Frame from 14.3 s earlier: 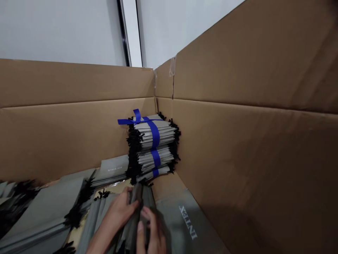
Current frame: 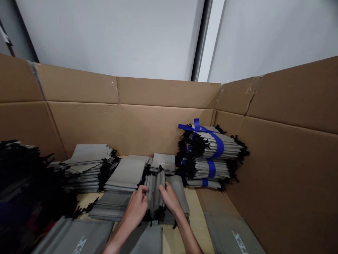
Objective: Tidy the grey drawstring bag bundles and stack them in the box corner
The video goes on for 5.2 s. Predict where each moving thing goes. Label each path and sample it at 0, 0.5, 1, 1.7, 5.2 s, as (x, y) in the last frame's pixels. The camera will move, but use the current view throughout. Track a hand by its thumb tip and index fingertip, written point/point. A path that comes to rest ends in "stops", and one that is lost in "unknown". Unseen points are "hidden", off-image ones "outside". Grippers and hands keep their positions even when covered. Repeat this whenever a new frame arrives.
stack of grey INTEX drawstring bags: (157, 192) (161, 191) (162, 192) (161, 193) outside
left hand: (144, 196)/(149, 190) (155, 193)/(156, 185) (152, 193)/(151, 188) (149, 206)/(150, 200) outside/(211, 239)

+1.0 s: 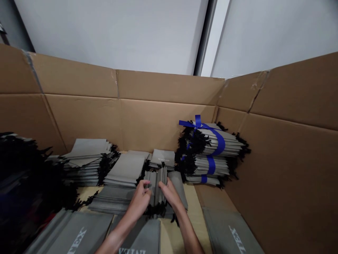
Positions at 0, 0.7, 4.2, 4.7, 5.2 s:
stack of grey INTEX drawstring bags: (160, 188) (159, 188) outside (121, 211) (96, 218)
left hand: (150, 188)/(149, 183) (147, 201)/(148, 195) outside/(207, 234) (108, 216)/(108, 196) (68, 246)/(67, 235)

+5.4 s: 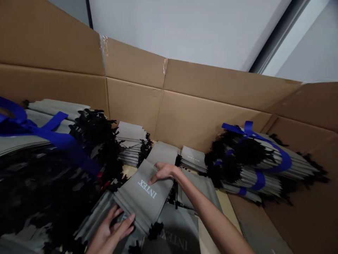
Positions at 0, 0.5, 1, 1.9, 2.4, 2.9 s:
left hand: (126, 212)/(120, 203) (139, 218)/(141, 206) (139, 217)/(139, 205) unknown
right hand: (148, 183)/(150, 178) (150, 187)/(153, 172) (154, 175)/(154, 172) (206, 190)/(200, 190) (210, 194)/(204, 196) (209, 192)/(203, 194)

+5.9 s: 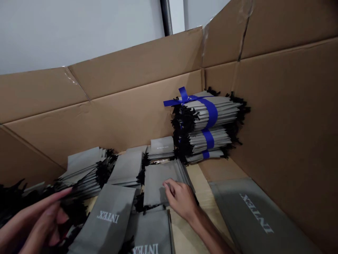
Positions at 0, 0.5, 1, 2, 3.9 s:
stack of grey drawstring bags: (164, 181) (164, 181) (164, 181) (170, 180) (174, 178)
right hand: (167, 186)/(164, 189) (169, 185)/(166, 187) (170, 180)/(167, 186) (185, 168)/(186, 169) (179, 161)/(177, 163)

